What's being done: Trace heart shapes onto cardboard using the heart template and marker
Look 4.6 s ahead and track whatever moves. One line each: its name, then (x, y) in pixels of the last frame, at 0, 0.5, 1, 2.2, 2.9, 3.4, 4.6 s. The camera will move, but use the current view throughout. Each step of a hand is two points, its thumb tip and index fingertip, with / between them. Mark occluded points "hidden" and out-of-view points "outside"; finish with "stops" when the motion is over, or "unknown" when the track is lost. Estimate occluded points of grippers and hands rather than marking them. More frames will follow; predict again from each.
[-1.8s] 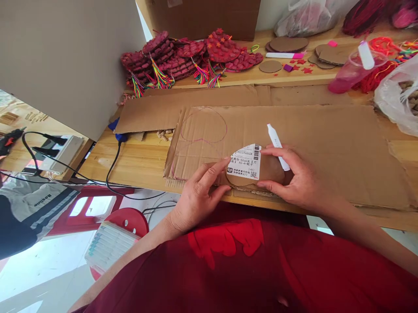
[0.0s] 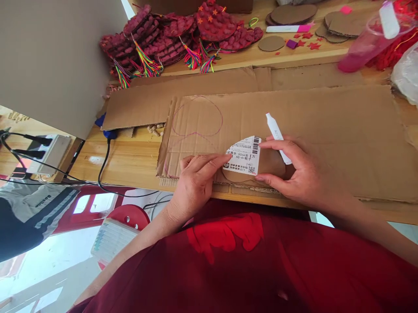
white marker: (278, 138) (279, 139) (279, 139) (278, 138) (278, 139) (312, 127) (306, 148)
left hand: (213, 167)/(230, 158) (196, 161)/(213, 146) (195, 159)/(212, 146) (236, 169)/(258, 168) (254, 178)/(263, 169) (246, 175)/(261, 167) (240, 165)/(259, 168)
right hand: (257, 173)/(259, 147) (257, 173)/(260, 146) (258, 173)/(260, 146) (257, 173)/(260, 146) (257, 171)/(261, 145) (286, 149)/(290, 131) (285, 170)/(283, 154)

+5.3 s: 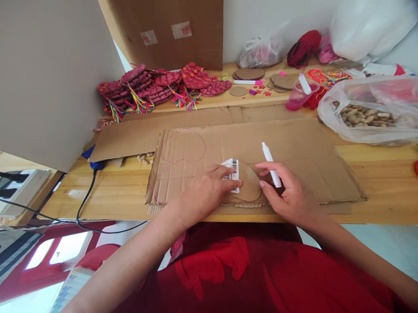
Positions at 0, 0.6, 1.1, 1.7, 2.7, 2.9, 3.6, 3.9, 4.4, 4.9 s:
heart-shaped cardboard template with white label: (236, 181) (237, 182) (235, 184) (235, 179) (229, 185) (229, 186) (232, 183) stops
white marker: (271, 165) (272, 165) (286, 181) (230, 154) (196, 180) (195, 178) (198, 166) (194, 174) (199, 163) (201, 162)
left hand: (225, 186)/(240, 184) (232, 186)/(235, 183) (232, 179)/(235, 183) (240, 189)/(240, 176) (234, 189)/(248, 175) (234, 189)/(246, 175) (233, 189)/(241, 176) (234, 188)/(241, 178) (237, 187)/(243, 175) (237, 186)/(242, 174)
right hand: (262, 183)/(256, 168) (263, 178)/(259, 166) (287, 173)/(271, 177) (219, 155)/(227, 160) (187, 185)/(196, 185) (187, 182)/(196, 181) (189, 172)/(197, 170) (187, 177)/(195, 176) (191, 167)/(199, 166) (192, 165)/(201, 165)

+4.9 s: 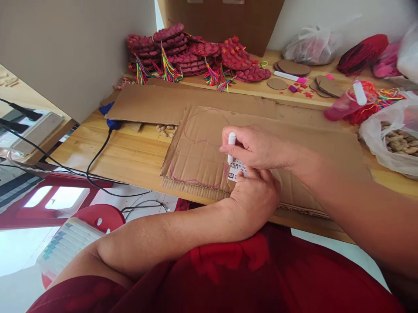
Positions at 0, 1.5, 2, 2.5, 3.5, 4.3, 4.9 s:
white marker: (231, 148) (256, 136) (263, 137) (266, 137) (277, 139) (288, 146) (298, 155)
right hand: (221, 148)/(230, 151) (245, 134)/(254, 137) (253, 134)/(261, 138) (258, 133)/(265, 137) (269, 134)/(275, 141) (281, 142)/(286, 148) (292, 151)/(296, 158)

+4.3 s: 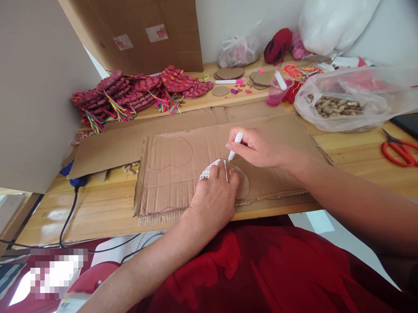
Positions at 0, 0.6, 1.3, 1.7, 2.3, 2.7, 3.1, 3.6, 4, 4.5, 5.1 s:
white marker: (235, 146) (245, 151) (240, 149) (267, 173) (261, 161) (267, 170) (266, 170) (269, 180) (267, 190) (266, 194) (260, 202)
left hand: (227, 186)/(231, 171) (227, 185)/(232, 171) (227, 184)/(231, 169) (228, 184)/(230, 173) (223, 185)/(232, 179) (222, 185)/(236, 178) (223, 187)/(238, 180) stops
right hand: (227, 145)/(235, 149) (238, 150)/(245, 154) (232, 148)/(240, 152) (257, 174)/(264, 179) (253, 159)/(260, 164) (258, 168)/(266, 174) (259, 169)/(266, 175) (260, 179)/(266, 185) (257, 189)/(264, 196) (256, 193)/(261, 200) (250, 202)/(258, 210)

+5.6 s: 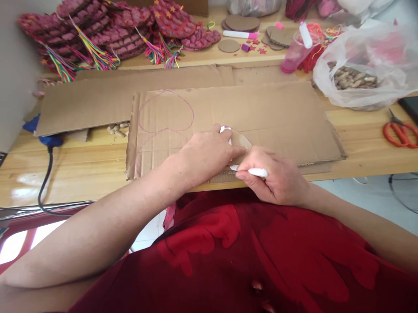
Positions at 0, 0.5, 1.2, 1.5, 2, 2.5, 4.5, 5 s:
white marker: (250, 170) (251, 171) (259, 169) (270, 166) (278, 162) (256, 170) (243, 166) (227, 173)
left hand: (231, 155)/(236, 154) (228, 153)/(232, 154) (233, 157)/(238, 156) (230, 155)/(238, 156) (228, 154)/(237, 153) (226, 153)/(231, 149) (222, 156)/(227, 157) (223, 156)/(229, 156)
right hand: (239, 174)/(246, 180) (239, 172)/(250, 180) (251, 173)/(255, 177) (261, 169)/(266, 172) (268, 164)/(271, 168) (247, 174)/(250, 177) (235, 170)/(238, 172) (219, 179)/(224, 181)

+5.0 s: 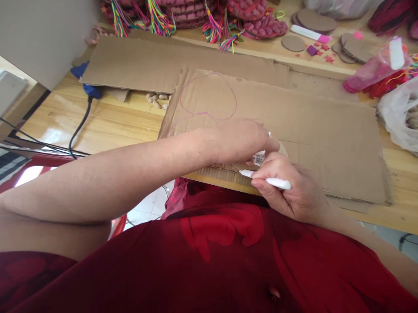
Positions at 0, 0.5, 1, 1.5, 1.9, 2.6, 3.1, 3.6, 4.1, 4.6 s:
white marker: (265, 179) (252, 176) (248, 177) (244, 171) (253, 186) (277, 179) (331, 167) (349, 144) (316, 138) (312, 142)
right hand: (254, 182)/(260, 186) (240, 178)/(243, 181) (236, 178)/(239, 181) (231, 169)/(240, 175) (244, 188)/(250, 193) (264, 181)/(270, 185) (326, 157)/(319, 167) (335, 149)/(322, 141) (297, 153)/(296, 143) (292, 158)/(294, 147)

